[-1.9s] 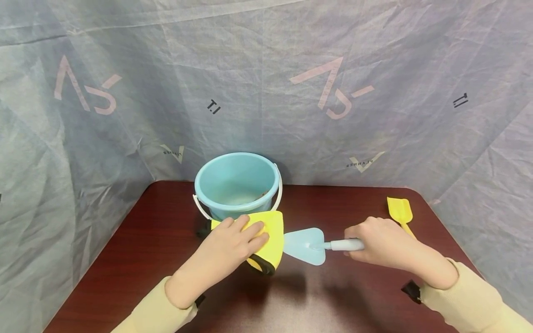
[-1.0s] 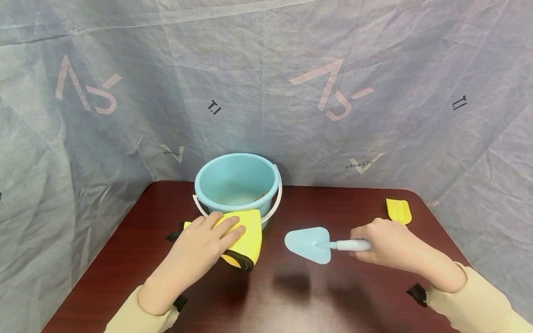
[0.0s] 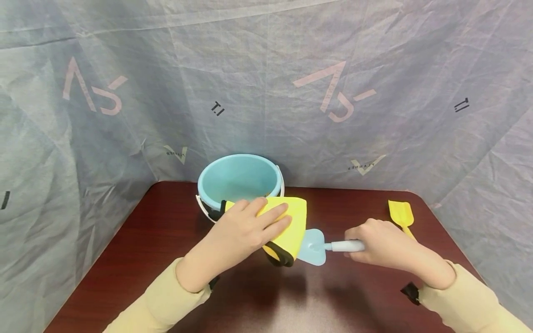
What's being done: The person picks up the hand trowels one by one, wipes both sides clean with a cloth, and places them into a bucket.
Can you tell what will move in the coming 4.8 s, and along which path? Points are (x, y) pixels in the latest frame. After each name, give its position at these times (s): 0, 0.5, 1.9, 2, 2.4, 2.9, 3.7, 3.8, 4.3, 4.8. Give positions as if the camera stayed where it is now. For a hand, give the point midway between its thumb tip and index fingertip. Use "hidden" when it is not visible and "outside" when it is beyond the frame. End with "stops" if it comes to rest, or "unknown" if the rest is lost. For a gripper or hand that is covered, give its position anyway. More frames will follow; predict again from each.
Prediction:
yellow cloth with black trim: (279, 228) (293, 235) (291, 243) (289, 243) (281, 244) (269, 246) (246, 241) (248, 241) (276, 242) (291, 247)
left hand: (277, 217) (294, 227) (289, 241) (288, 241) (280, 241) (265, 243) (239, 237) (240, 236) (270, 235) (287, 243)
right hand: (358, 252) (351, 251) (347, 251) (348, 251) (353, 252) (357, 253) (360, 252) (360, 251) (355, 251) (351, 251)

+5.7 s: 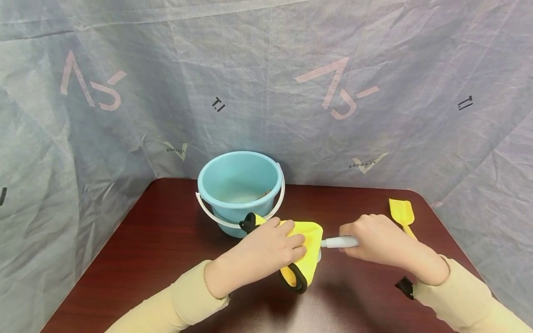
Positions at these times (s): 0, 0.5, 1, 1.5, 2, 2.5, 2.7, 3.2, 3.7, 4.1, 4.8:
light blue hand trowel with white handle: (323, 243) (322, 245) (323, 247) (326, 245) (328, 244) (334, 235) (334, 232) (332, 224) (323, 227) (317, 227) (312, 230)
yellow cloth with black trim: (297, 248) (295, 250) (285, 250) (278, 248) (261, 249) (256, 247) (259, 241) (267, 240) (277, 244) (286, 246) (289, 248)
left hand: (292, 246) (290, 251) (281, 249) (271, 245) (255, 245) (245, 244) (249, 241) (263, 237) (277, 239) (288, 241) (291, 240)
right hand: (352, 247) (353, 249) (358, 251) (364, 249) (367, 250) (375, 248) (374, 246) (372, 240) (361, 239) (354, 239) (352, 240)

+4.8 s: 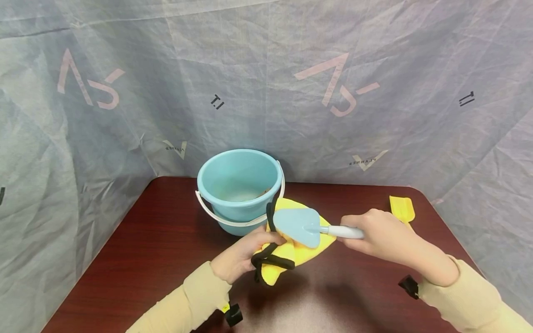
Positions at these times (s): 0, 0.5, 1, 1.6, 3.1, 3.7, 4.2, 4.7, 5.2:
yellow cloth with black trim: (289, 246) (284, 244) (273, 240) (258, 238) (226, 238) (246, 246) (267, 244) (279, 248) (287, 250)
left hand: (291, 238) (286, 240) (275, 237) (258, 238) (220, 236) (244, 247) (268, 245) (283, 244) (290, 238)
right hand: (352, 238) (352, 240) (358, 239) (360, 241) (364, 241) (363, 240) (356, 241) (354, 241) (350, 242)

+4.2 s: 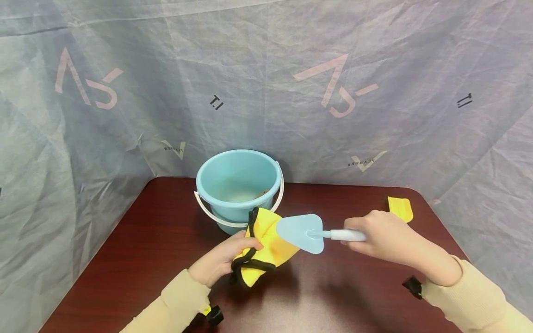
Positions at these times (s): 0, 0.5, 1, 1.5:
yellow cloth with black trim: (266, 245) (278, 248) (286, 251) (287, 251)
left hand: (267, 245) (282, 245) (289, 238) (293, 231)

